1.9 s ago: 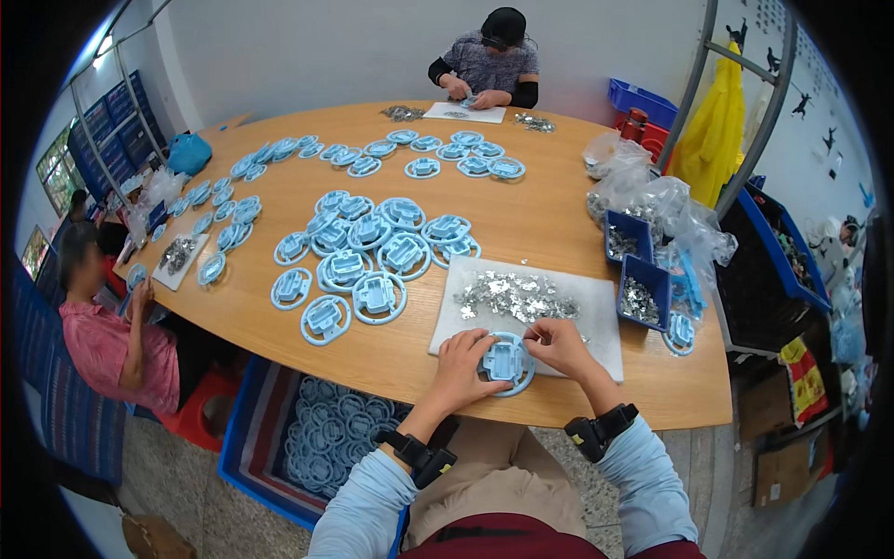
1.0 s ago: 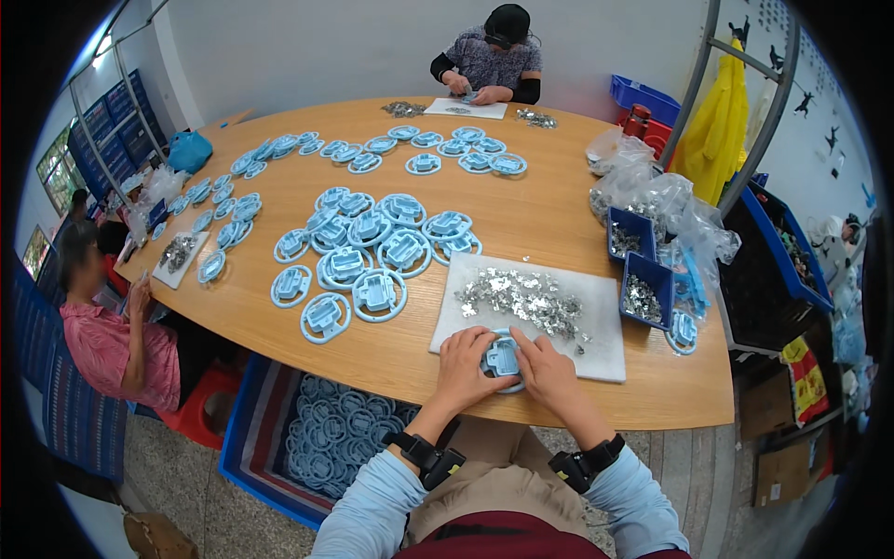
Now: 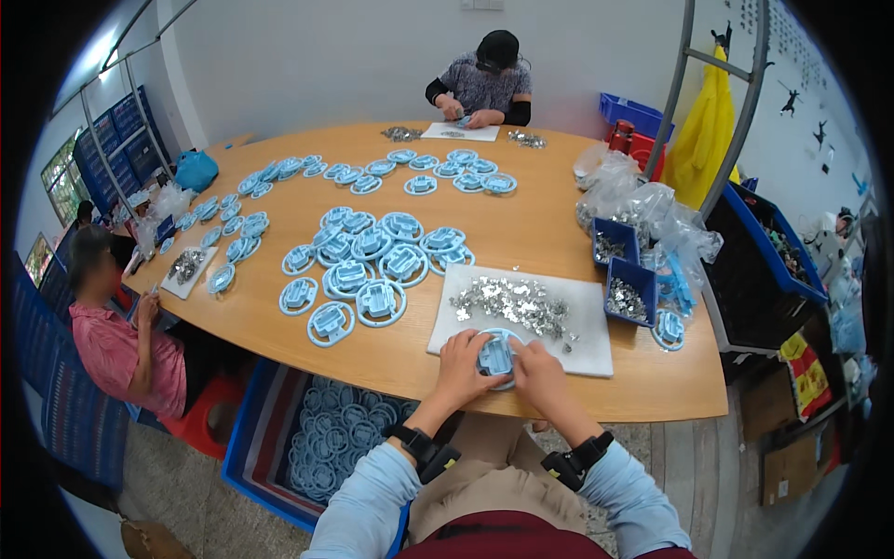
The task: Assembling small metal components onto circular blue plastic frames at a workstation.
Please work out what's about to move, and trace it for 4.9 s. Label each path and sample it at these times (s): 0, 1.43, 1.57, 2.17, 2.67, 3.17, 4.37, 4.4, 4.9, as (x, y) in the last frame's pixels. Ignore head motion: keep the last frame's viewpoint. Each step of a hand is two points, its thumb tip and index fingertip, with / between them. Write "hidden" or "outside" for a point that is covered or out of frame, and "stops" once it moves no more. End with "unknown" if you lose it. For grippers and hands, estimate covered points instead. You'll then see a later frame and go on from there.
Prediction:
light blue circular plastic frame: (497, 358) (503, 363) (504, 365) (503, 361) (500, 364) (475, 383) hidden hidden hidden
light blue circular plastic frame: (331, 323) (331, 323) (331, 323) (331, 323) (331, 323) (331, 323) (358, 344) (365, 346) (382, 353)
thin metal pick tool: hidden (565, 318) (563, 322) (522, 346) (511, 343) (499, 340) (579, 343) (585, 340) (584, 330)
left hand: (503, 374)/(491, 337) (508, 339)/(501, 331) (519, 330)/(518, 326) (508, 370)/(494, 334) (507, 379)/(495, 340) (465, 368)/(468, 370) (367, 373)/(346, 346) (370, 375)/(349, 346) (389, 371)/(379, 330)
right hand: (515, 362)/(513, 340) (563, 318)/(564, 318) (560, 325)/(560, 321) (516, 352)/(516, 345) (507, 364)/(509, 351) (480, 369)/(482, 347) (579, 353)/(581, 347) (580, 350)/(583, 344) (582, 336)/(583, 335)

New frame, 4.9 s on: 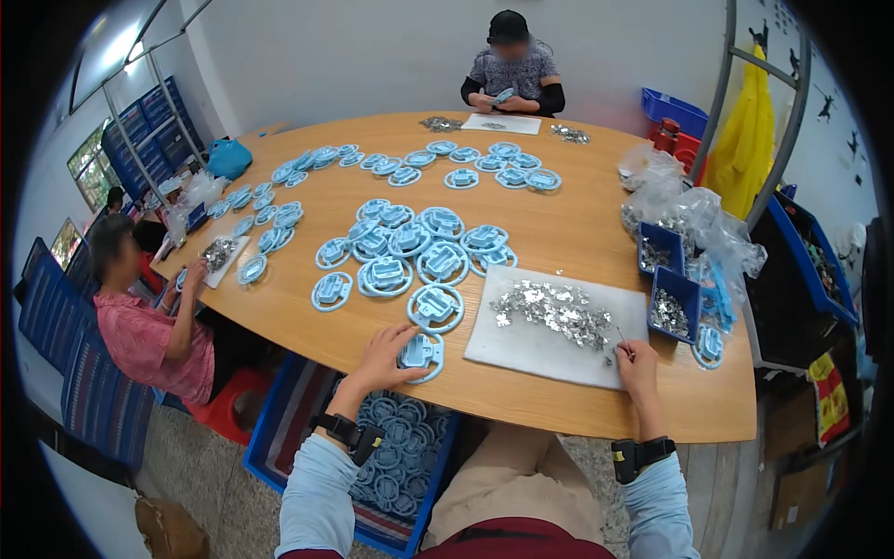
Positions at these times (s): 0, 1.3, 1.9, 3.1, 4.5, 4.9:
light blue circular plastic frame: (418, 355) (541, 372) (541, 371) (524, 375) (535, 373) (538, 377)
thin metal pick tool: (623, 342) hidden hidden hidden hidden (551, 342)
left hand: (423, 374)/(415, 331) (550, 388)/(537, 350) (547, 389)/(535, 348) (525, 367)/(524, 356) (540, 406)/(548, 406) (540, 398)/(527, 361)
right hand: (621, 349)/(622, 348) (555, 356)/(550, 348) (552, 351)/(554, 344) (547, 379)/(537, 355) (559, 326)/(559, 323) (568, 344)/(567, 339)

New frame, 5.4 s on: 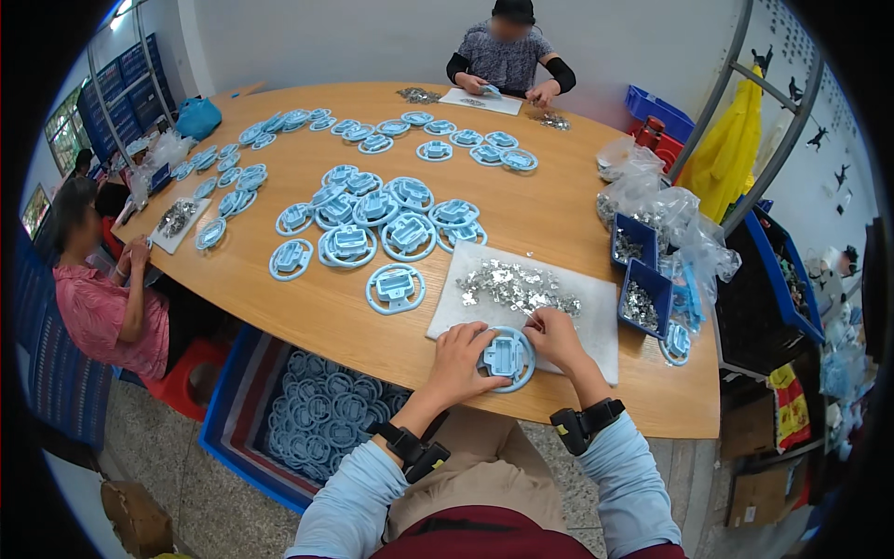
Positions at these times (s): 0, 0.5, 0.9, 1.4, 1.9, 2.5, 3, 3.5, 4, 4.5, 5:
light blue circular plastic frame: (504, 359) (502, 360) (501, 359) (501, 360) (500, 360) (503, 358) (502, 359) (505, 354) (502, 370) (484, 385) (491, 357)
thin metal pick tool: (529, 320) (509, 322) (509, 321) hidden hidden hidden hidden hidden (532, 342) (514, 365) (561, 328)
right hand: (526, 330)/(530, 328) (504, 339)/(507, 336) (508, 337)/(512, 334) (505, 340)/(510, 334) (506, 341)/(508, 336) (524, 368)/(515, 339) (519, 376)/(506, 349) (511, 376)/(507, 348) (526, 361)/(520, 346) (514, 377)/(507, 361) (557, 328)/(558, 325)

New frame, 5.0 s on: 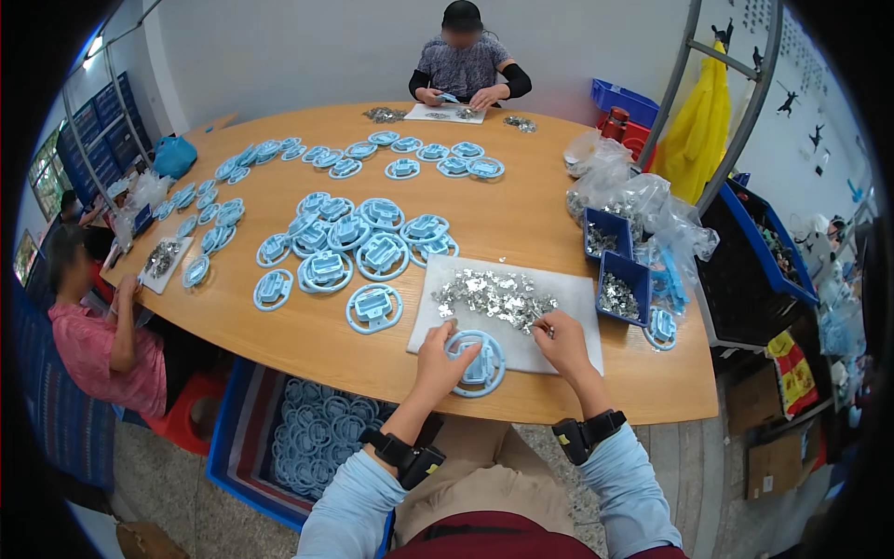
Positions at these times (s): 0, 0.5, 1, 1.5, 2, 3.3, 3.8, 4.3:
light blue circular plastic frame: (475, 363) (472, 363) (472, 364) (473, 365) (474, 366) (473, 364) (469, 373) (409, 420)
thin metal pick tool: (542, 327) (576, 300) (548, 280) (537, 309) (484, 327) (482, 332) (491, 328) (415, 389)
left hand: (479, 348)/(461, 330) (482, 385)/(462, 340) (482, 384)/(462, 341) (485, 361)/(467, 331) (473, 354)/(467, 339) (481, 383)/(465, 341) (481, 392)/(460, 350) (405, 403)/(411, 398)
right hand: (538, 328)/(538, 325) (575, 312)/(576, 311) (555, 295)/(559, 296) (534, 310)/(538, 309) (485, 349)/(483, 338) (479, 349)/(483, 329) (478, 360)/(476, 340) (414, 410)/(409, 381)

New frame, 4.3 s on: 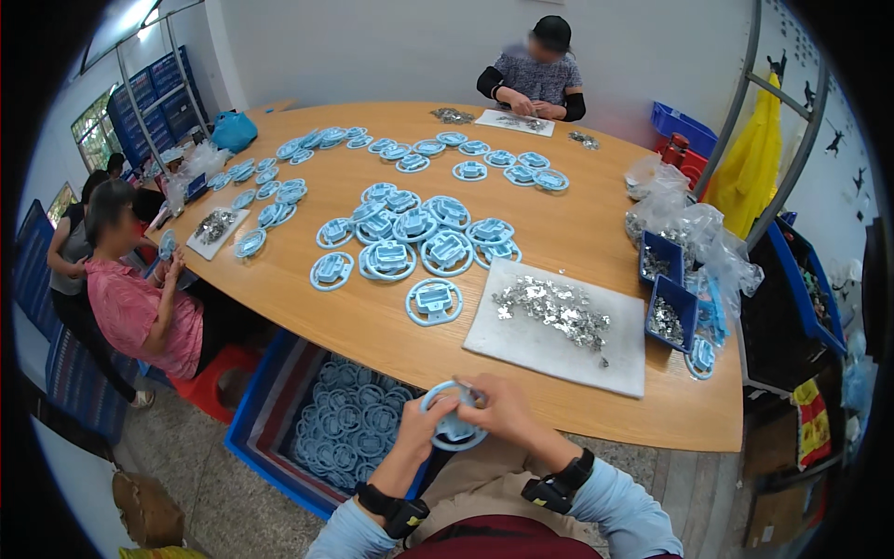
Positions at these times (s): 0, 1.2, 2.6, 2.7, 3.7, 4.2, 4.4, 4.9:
light blue circular plastic frame: (434, 302) (437, 344) (532, 368) (532, 368) (534, 369) (534, 376) (529, 365) (528, 365)
thin metal pick tool: (465, 386) (536, 348) (546, 354) (546, 355) (538, 336) (542, 350) (543, 349) (547, 345)
left hand: (453, 398)/(459, 394) (441, 371)/(438, 322) (536, 392)/(527, 341) (536, 392)/(527, 341) (538, 386)/(533, 344) (542, 395)/(534, 350) (535, 382)/(524, 340) (529, 379)/(523, 343)
right hand: (461, 406)/(460, 377) (549, 353)/(543, 347) (546, 358)/(542, 351) (546, 358)/(542, 351) (540, 352)/(541, 349) (540, 359)/(541, 343) (543, 354)/(547, 329) (540, 377)/(532, 356)

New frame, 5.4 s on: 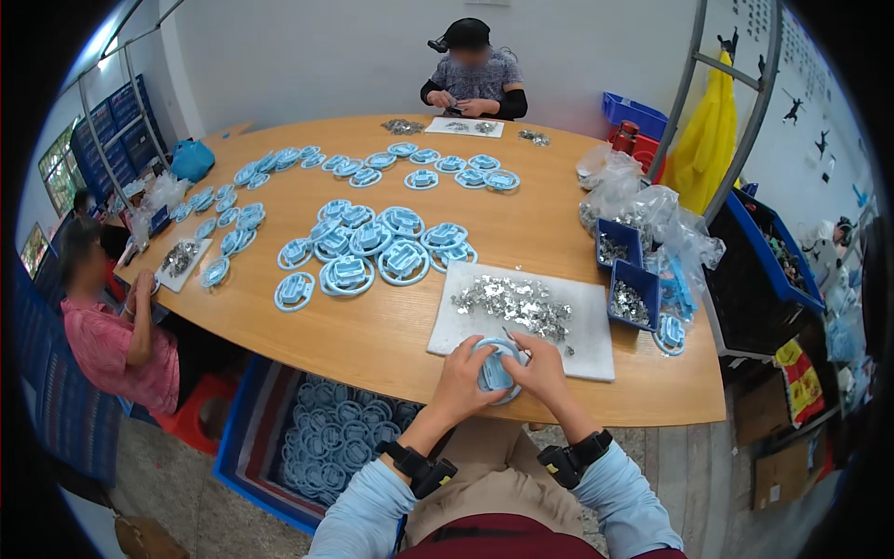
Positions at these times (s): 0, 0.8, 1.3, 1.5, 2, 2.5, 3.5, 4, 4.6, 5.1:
light blue circular plastic frame: (496, 370) (496, 399) (486, 352) (497, 360) stops
thin metal pick tool: (511, 338) (520, 357) (525, 345) (527, 341) (530, 331) (532, 335) (523, 354) (501, 336) hidden hidden
left hand: (504, 389)/(492, 348) (491, 386)/(493, 384) (485, 368)/(490, 365) (497, 409)/(503, 409) (500, 381)/(491, 338) (499, 381)/(491, 340) (499, 375)/(490, 335) (502, 377)/(490, 336) (506, 374)/(492, 334) (509, 371)/(496, 332)
right hand: (509, 355)/(513, 332) (502, 383)/(505, 363) (522, 324)/(526, 323) (521, 328)/(527, 326) (528, 335)/(528, 334) (525, 339)/(529, 341) (541, 361)/(535, 355) (501, 342)/(503, 337) (510, 344)/(506, 339) (508, 342)/(505, 341)

